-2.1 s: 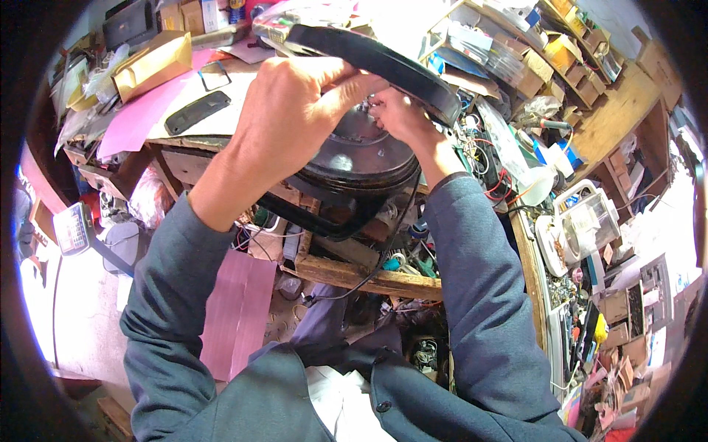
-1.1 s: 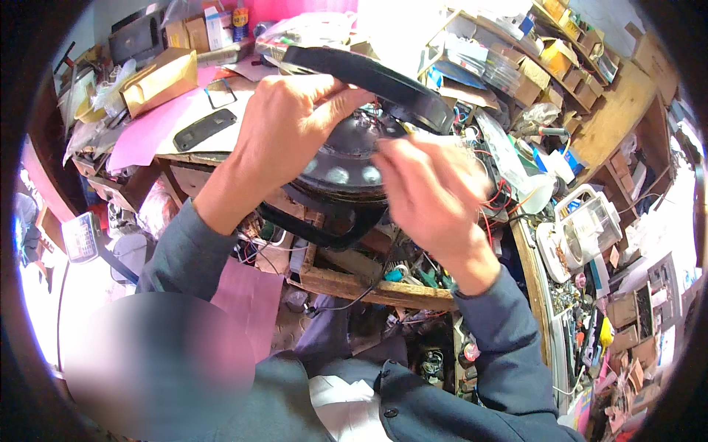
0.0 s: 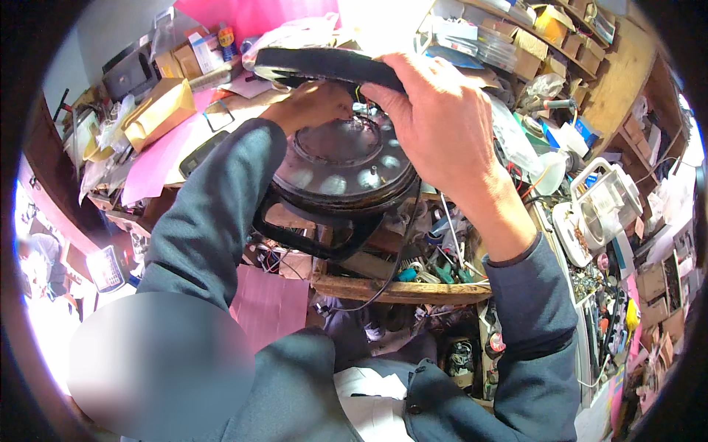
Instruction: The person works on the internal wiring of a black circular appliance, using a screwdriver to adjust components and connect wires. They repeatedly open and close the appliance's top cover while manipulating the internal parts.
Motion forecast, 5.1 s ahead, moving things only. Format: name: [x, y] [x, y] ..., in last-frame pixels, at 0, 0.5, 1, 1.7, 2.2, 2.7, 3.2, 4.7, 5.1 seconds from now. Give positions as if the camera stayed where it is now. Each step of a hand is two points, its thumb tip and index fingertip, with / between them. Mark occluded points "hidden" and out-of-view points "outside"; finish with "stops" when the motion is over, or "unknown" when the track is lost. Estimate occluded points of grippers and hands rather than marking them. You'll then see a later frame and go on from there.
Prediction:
left hand: [347, 114]/[348, 111] [352, 110]/[352, 112] [348, 110]/[353, 114] [349, 111]/[352, 114] [354, 108]/[355, 111] [353, 109]/[356, 111] [353, 114]/[354, 112] [370, 112]/[368, 117] [370, 113]/[369, 116]

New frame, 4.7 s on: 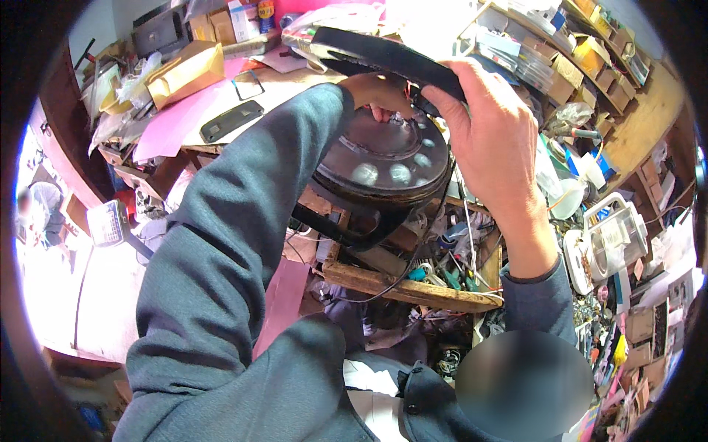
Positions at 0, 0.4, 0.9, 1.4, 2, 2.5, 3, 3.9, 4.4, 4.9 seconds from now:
left hand: [405, 106]/[402, 111] [404, 107]/[402, 111] [399, 104]/[391, 110] [411, 106]/[395, 108] [396, 103]/[396, 104] [396, 104]/[397, 107] [384, 105]/[397, 91] [398, 124]/[410, 105] stops

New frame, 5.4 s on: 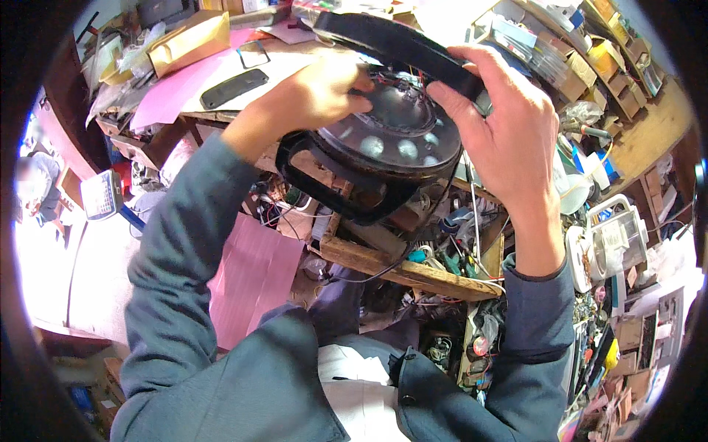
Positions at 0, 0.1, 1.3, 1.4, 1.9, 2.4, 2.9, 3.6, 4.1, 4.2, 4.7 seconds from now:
black round appliance cover: [400, 45] [397, 49] [381, 109] [386, 107] [392, 116] [374, 104] [371, 114] [366, 113] [366, 112] [367, 112] [361, 106]
left hand: [360, 105]/[365, 82] [339, 108]/[340, 78] [287, 160]/[300, 160] [292, 166]/[299, 165] [321, 170]/[330, 165] [275, 143]/[284, 136] [275, 162]/[281, 155] [270, 169]/[277, 164] [267, 169]/[276, 161] [269, 169]/[277, 159] [261, 161]/[268, 157]
right hand: [438, 86]/[456, 58] [436, 94]/[454, 64] [364, 224]/[379, 193] [365, 232]/[371, 201] [356, 234]/[361, 200] [417, 214]/[425, 204] [530, 187]/[529, 186] [507, 178]/[514, 173] [482, 165]/[490, 166] stops

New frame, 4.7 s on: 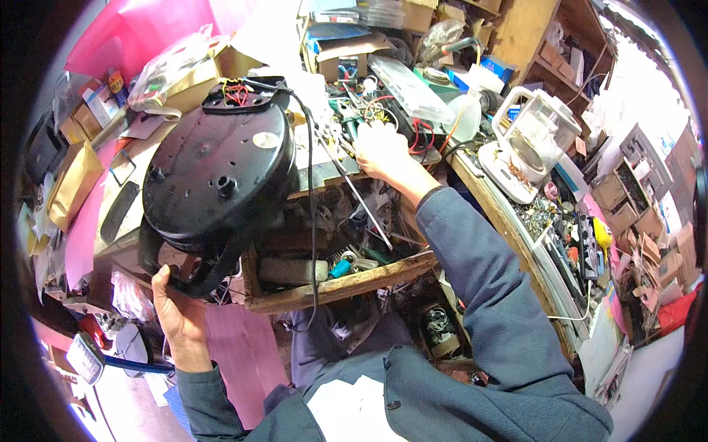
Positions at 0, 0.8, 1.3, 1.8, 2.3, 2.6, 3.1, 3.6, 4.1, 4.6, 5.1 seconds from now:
black round appliance cover: [212, 169] [206, 178] [208, 182] [206, 183] [204, 182] [211, 180] [216, 190] [233, 205] [225, 197] [210, 183] [200, 177]
left hand: [162, 269]/[167, 262] [143, 275]/[149, 258] [145, 279]/[150, 262] [159, 286]/[159, 269] [163, 286]/[164, 272] [175, 288]/[176, 266] [182, 305]/[177, 281] [191, 325]/[183, 301] [188, 313]/[182, 292] [165, 290]/[165, 266] [159, 278]/[129, 256]
right hand: [362, 145]/[367, 138] [357, 141]/[369, 129] [358, 142]/[368, 139] [350, 149]/[362, 148] [318, 139]/[314, 137] [307, 133]/[305, 134] [311, 149]/[301, 142] [315, 153]/[302, 149] [321, 154]/[306, 147] [300, 142]/[305, 146] [306, 148]/[306, 145]

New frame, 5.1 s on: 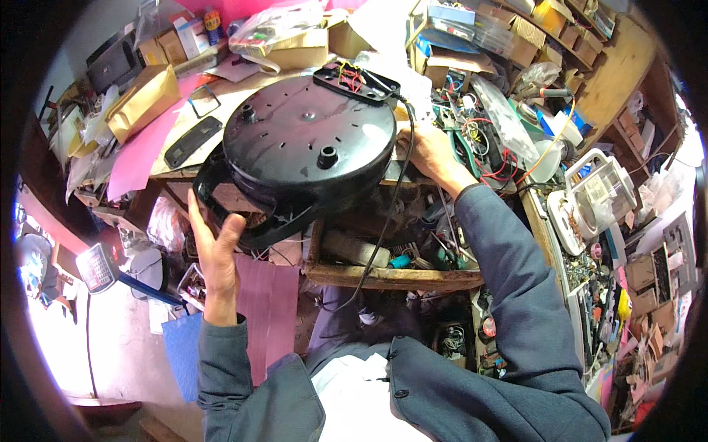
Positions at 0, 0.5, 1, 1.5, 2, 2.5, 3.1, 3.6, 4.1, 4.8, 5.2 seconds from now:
left hand: [236, 217]/[199, 186] [269, 243]/[188, 175] [263, 237]/[190, 177] [260, 241]/[188, 173] [256, 240]/[188, 170] [202, 213]/[212, 204] [229, 229]/[236, 217] [237, 260]/[250, 264] [235, 261]/[247, 260] [200, 214]/[215, 198] [275, 274]/[267, 249]
right hand: [401, 141]/[402, 139] [400, 139]/[399, 138] [403, 140]/[399, 136] [405, 135]/[401, 134] [402, 135]/[402, 128] [438, 140]/[433, 138] [397, 259]/[392, 250] [397, 269]/[392, 261] [396, 267]/[390, 257] [386, 251]/[387, 246] [362, 277]/[365, 269]

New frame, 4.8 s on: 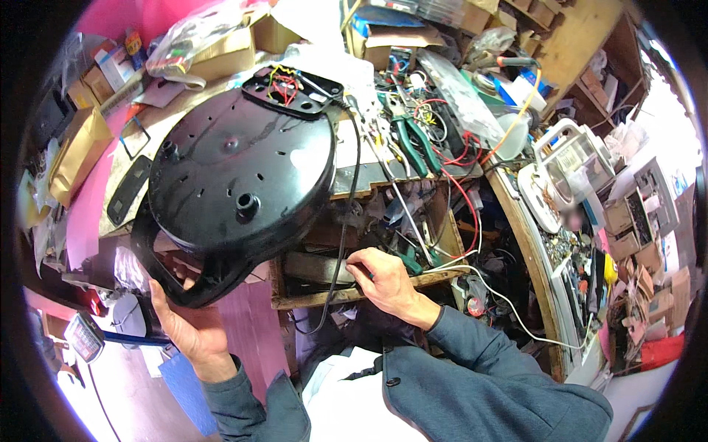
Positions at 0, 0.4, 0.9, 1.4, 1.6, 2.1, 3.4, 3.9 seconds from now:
long screwdriver: [396, 190] [396, 190] [396, 190] [391, 172] [400, 163] [459, 136] [330, 17] [265, 31]
small screw: hidden hidden [321, 331] [269, 322] [268, 317] [283, 306] [239, 192] hidden
left hand: [151, 284]/[161, 257] [243, 327]/[228, 299] [318, 337]/[313, 333] [259, 326]/[256, 321] [261, 325]/[257, 321] [284, 313]/[279, 305] [242, 211]/[233, 190] [176, 283]/[135, 268]
right hand: [352, 268]/[352, 262] [331, 316]/[332, 307] [334, 310]/[342, 307] [394, 186]/[399, 171] [410, 164]/[395, 162] [432, 164]/[436, 145] [279, 56]/[298, 28] [243, 90]/[245, 73]

